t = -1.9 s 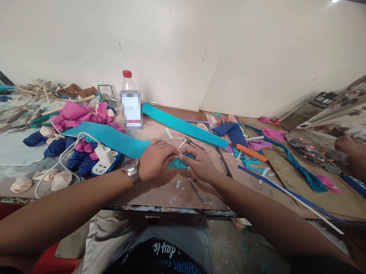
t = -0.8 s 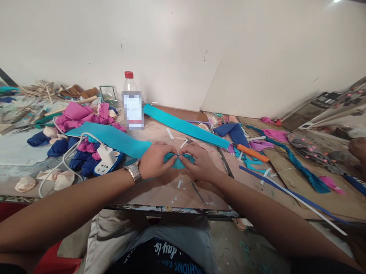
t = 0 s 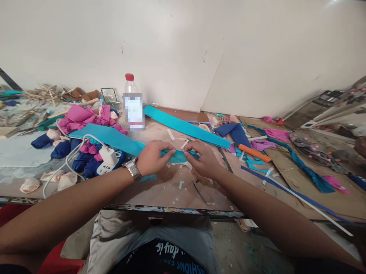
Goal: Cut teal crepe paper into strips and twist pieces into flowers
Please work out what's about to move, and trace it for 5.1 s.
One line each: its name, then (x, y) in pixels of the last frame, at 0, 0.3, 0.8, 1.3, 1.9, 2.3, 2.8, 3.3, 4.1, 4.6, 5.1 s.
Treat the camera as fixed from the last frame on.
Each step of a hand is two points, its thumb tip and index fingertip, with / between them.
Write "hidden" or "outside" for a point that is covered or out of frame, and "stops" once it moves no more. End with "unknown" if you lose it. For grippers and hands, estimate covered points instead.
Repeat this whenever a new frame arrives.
left hand: (176, 150)/(176, 154) (169, 147)/(171, 150) (167, 150)/(173, 148) (165, 142)/(171, 145) (179, 159)/(178, 160) (176, 157)/(178, 160) (168, 157)/(178, 159) (169, 156)/(177, 156) (177, 158)/(179, 157) (173, 159)/(179, 159) (178, 158)/(178, 160)
right hand: (185, 152)/(186, 155) (187, 150)/(187, 152) (187, 151)/(188, 154) (187, 151)/(188, 153) (181, 158)/(182, 158) (181, 156)/(180, 156) (182, 157)/(179, 157) (183, 155)/(180, 156) (181, 157)/(179, 159) stops

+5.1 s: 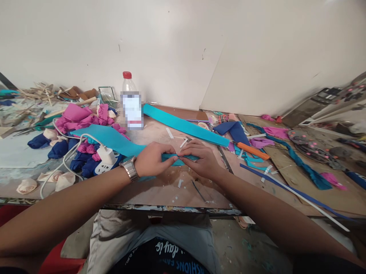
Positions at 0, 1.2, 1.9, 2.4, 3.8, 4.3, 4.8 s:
left hand: (177, 157)/(176, 159) (177, 157)/(172, 161) (175, 157)/(177, 159) (179, 157)/(177, 156) (163, 151)/(173, 151) (172, 154)/(176, 156) (176, 155)/(174, 160)

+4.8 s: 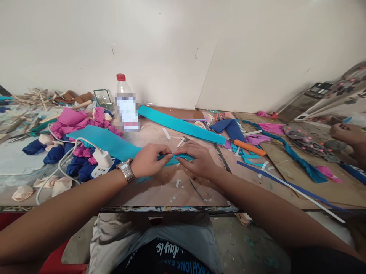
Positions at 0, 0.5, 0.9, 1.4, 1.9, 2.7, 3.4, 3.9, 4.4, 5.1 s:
left hand: (172, 155)/(171, 160) (174, 154)/(173, 158) (174, 156)/(174, 158) (175, 155)/(173, 157) (175, 154)/(173, 155) (173, 156)/(172, 157) (171, 155)/(170, 158) (170, 154)/(171, 156) (164, 152)/(167, 154) (171, 158)/(171, 160)

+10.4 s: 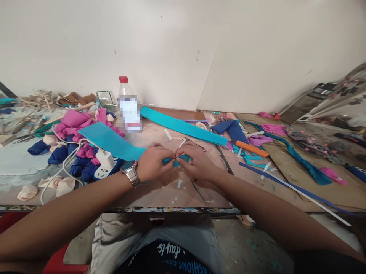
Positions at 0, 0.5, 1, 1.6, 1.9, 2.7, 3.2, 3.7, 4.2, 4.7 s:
teal crepe paper strip: (133, 152) (134, 148) (138, 142) (139, 143) (141, 144) (144, 147) (142, 144) stops
left hand: (175, 160)/(174, 163) (175, 152)/(177, 153) (176, 156)/(180, 155) (179, 160)/(183, 159) (177, 160)/(184, 158) (177, 161)/(183, 160) (174, 154)/(176, 155) (171, 153)/(169, 159) stops
right hand: (177, 158)/(176, 158) (177, 151)/(176, 151) (174, 156)/(171, 151) (177, 157)/(175, 152) (177, 159)/(178, 151) (179, 157)/(177, 152) (184, 157)/(183, 152) (182, 154)/(180, 144) (184, 146)/(181, 150) (190, 139)/(181, 141)

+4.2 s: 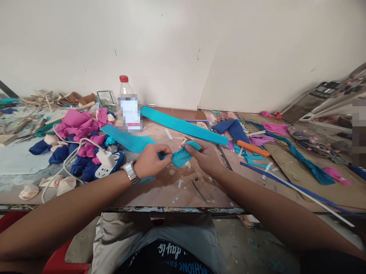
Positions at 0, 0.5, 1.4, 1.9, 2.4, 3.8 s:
teal crepe paper strip: (143, 143) (143, 143) (143, 144) (143, 143) (144, 141) (155, 148)
left hand: (170, 156)/(170, 160) (171, 155)/(170, 160) (173, 151)/(170, 156) (174, 148)/(173, 152) (173, 146)/(172, 148) (182, 168)/(186, 168)
right hand: (185, 145)/(182, 149) (191, 139)/(181, 141) (180, 158)/(179, 158) (178, 154)/(177, 151) (182, 156)/(178, 151) (176, 163)/(173, 152)

